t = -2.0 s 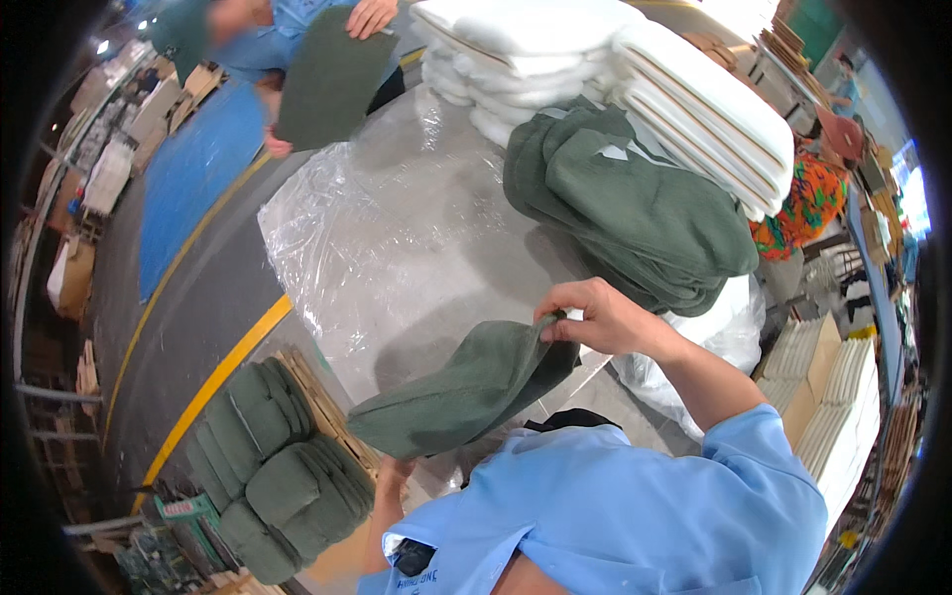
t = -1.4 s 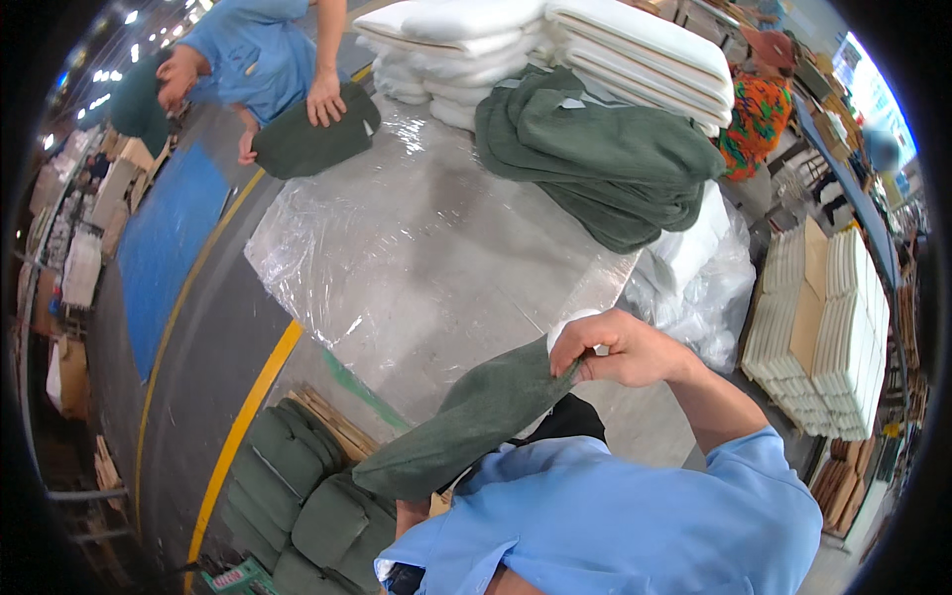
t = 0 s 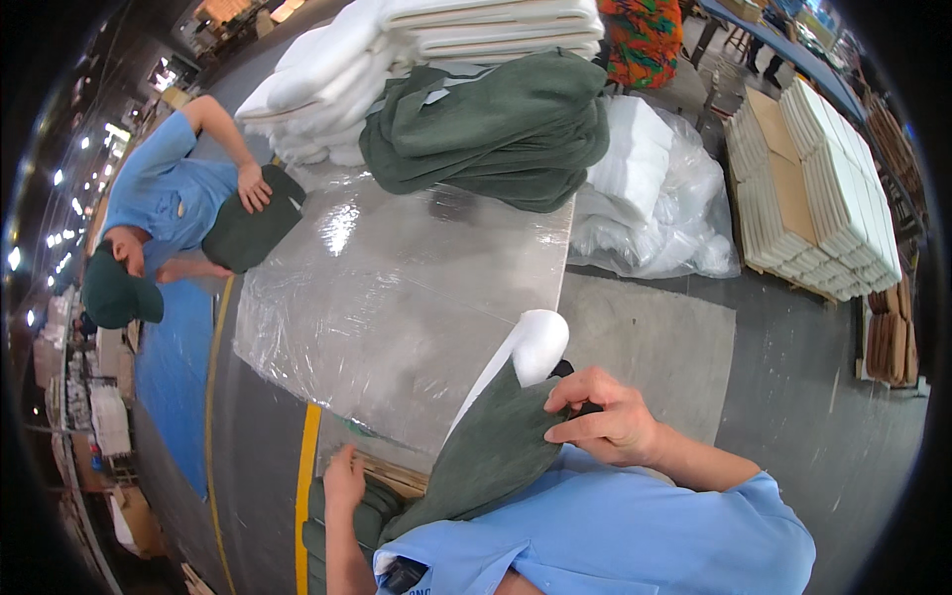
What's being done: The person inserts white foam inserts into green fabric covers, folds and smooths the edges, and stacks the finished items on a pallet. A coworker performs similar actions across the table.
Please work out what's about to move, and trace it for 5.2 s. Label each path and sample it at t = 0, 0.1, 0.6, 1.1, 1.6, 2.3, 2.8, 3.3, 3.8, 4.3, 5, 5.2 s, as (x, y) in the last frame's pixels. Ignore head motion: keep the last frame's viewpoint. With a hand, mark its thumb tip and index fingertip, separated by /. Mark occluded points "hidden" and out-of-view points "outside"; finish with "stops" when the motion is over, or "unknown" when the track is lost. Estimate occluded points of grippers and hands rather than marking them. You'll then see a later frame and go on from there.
white foam insert: (524, 353) (538, 348) (549, 352) (555, 356) (543, 357) (539, 359) (550, 355) (550, 354) (547, 354) (543, 348) (546, 343) (549, 341)
left hand: (360, 462)/(353, 448) (394, 400)/(390, 371) (506, 371)/(517, 352) (492, 418)/(509, 403) (489, 425)/(509, 416) (497, 412)/(518, 405) (513, 398)/(528, 397) (534, 445)/(518, 435) (530, 431)/(530, 418) (520, 421)/(520, 406) (543, 421)/(523, 412) (551, 420)/(533, 411)
right hand: (564, 430)/(552, 438) (569, 430)/(556, 436) (567, 445)/(558, 448) (546, 470)/(539, 470) (551, 398)/(523, 376) (532, 404)/(499, 421) (537, 438)/(519, 424) (529, 442)/(542, 426) (532, 434)/(535, 420) (534, 429)/(546, 407) (538, 426)/(538, 422) (538, 428)/(534, 426)

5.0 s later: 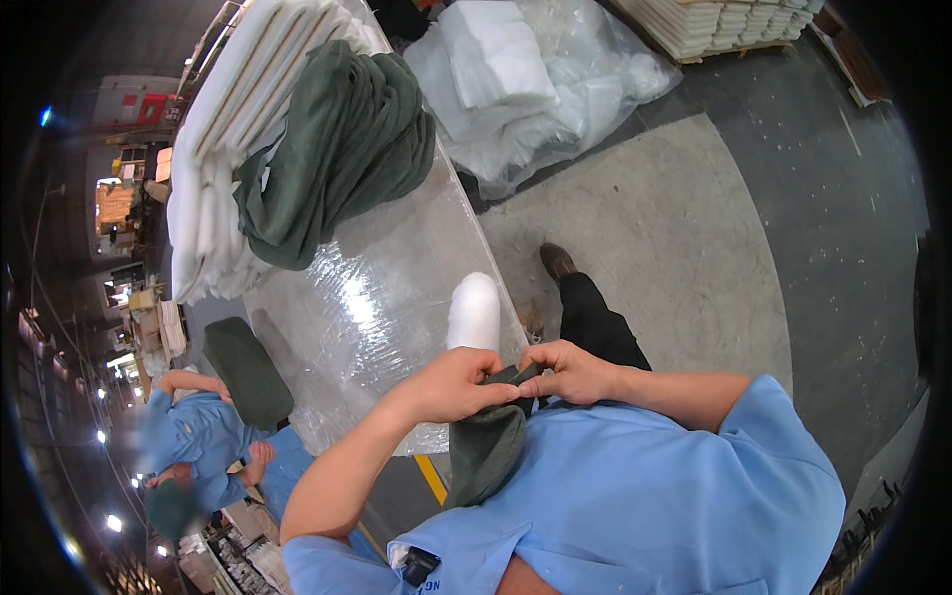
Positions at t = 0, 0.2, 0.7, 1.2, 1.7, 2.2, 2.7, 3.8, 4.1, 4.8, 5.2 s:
green fabric cover: (485, 446) (484, 448) (475, 438) (457, 393) (463, 370) (501, 359) (521, 352) (560, 338) (558, 333) (519, 349) (521, 350)
white foam insert: (474, 315) (474, 313) (468, 311) (468, 285) (480, 282) hidden hidden hidden hidden (516, 280) (513, 282)
left hand: (512, 394)/(493, 394) (517, 390)/(498, 389) (490, 393)/(472, 382) (475, 321)/(464, 310) (483, 282)/(481, 302) (520, 267)/(519, 288) (536, 259)/(529, 282) (555, 256)/(547, 267) (554, 259)/(544, 265) (488, 318)/(492, 331) (474, 327)/(479, 335)
right hand: (520, 394)/(522, 388) (519, 398)/(520, 395) (507, 383)/(511, 370) (481, 321)/(481, 319) (487, 287)/(489, 303) (524, 273)/(530, 290) (532, 250)/(523, 271) (542, 261)/(537, 281) (540, 258)/(534, 278) (517, 251)/(502, 271) (524, 253)/(505, 274)

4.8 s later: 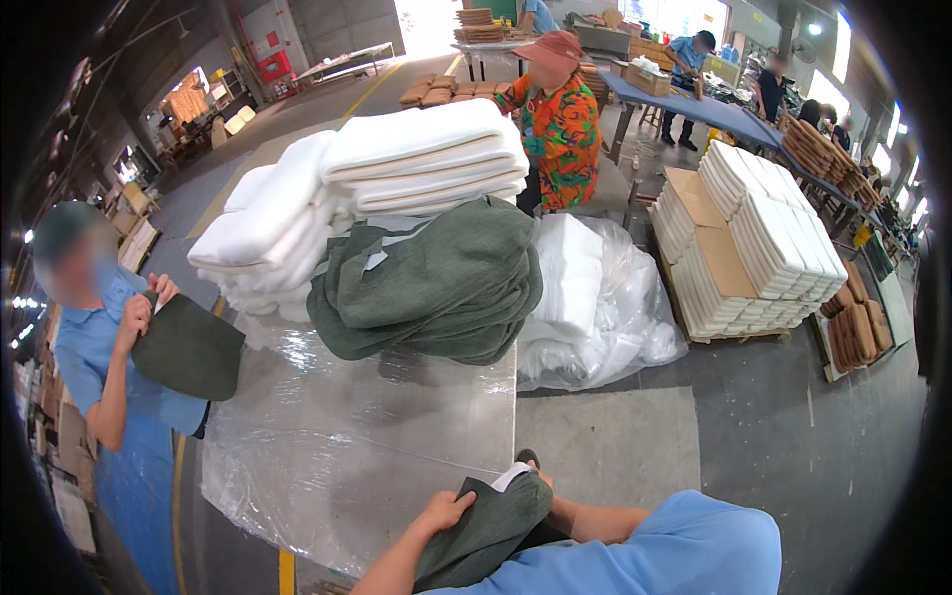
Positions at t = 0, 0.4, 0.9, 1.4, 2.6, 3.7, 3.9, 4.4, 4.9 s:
green fabric cover: (488, 528) (488, 530) (487, 547) (486, 551) (424, 512) (414, 475) (402, 476) (472, 499) (466, 509)
white foam insert: (512, 475) (508, 475) (519, 473) (518, 469) (350, 555) (294, 433) (321, 366) (516, 429) (505, 438)
left hand: (478, 494)/(468, 505) (464, 497)/(458, 504) (446, 525)/(443, 531) (425, 553)/(419, 557) (409, 554)/(416, 539) (322, 454)/(348, 436) (326, 397)/(356, 392) (476, 443)/(482, 456) (470, 458)/(478, 464)
right hand: (523, 452)/(501, 463) (522, 455)/(499, 465) (534, 462)/(511, 473) (530, 456)/(512, 469) (468, 503)/(446, 480) (471, 499)/(464, 470) (426, 532)/(426, 484) (460, 547)/(470, 539) (503, 471)/(510, 460)

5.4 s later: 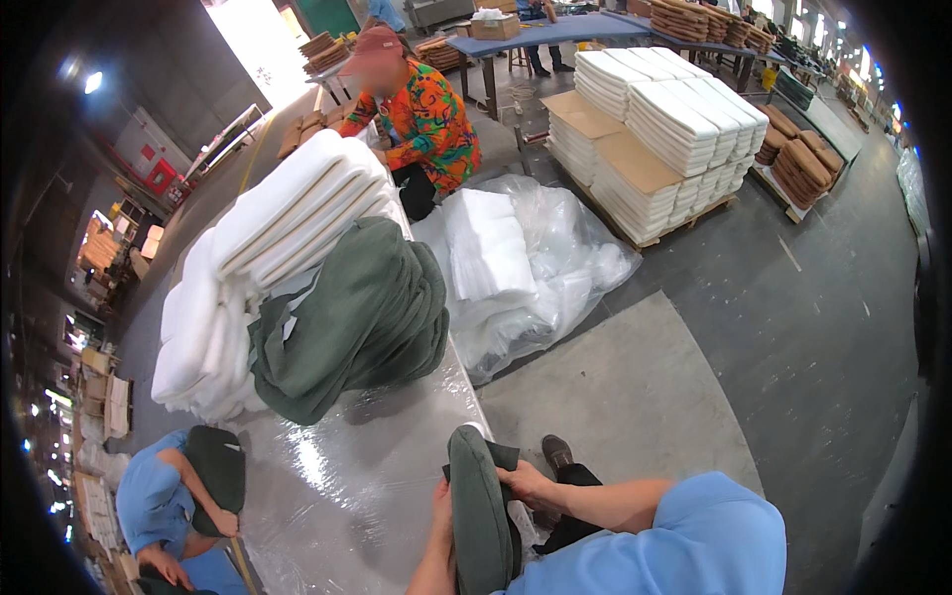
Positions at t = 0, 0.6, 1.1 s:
green fabric cover: (480, 509) (492, 525) (513, 521)
white foam insert: (476, 427) (501, 442) (506, 445)
left hand: (458, 472)/(466, 466) (475, 479)/(488, 487) (490, 479)/(492, 482)
right hand: (484, 466)/(478, 465) (522, 468)/(511, 470) (530, 445)/(506, 456)

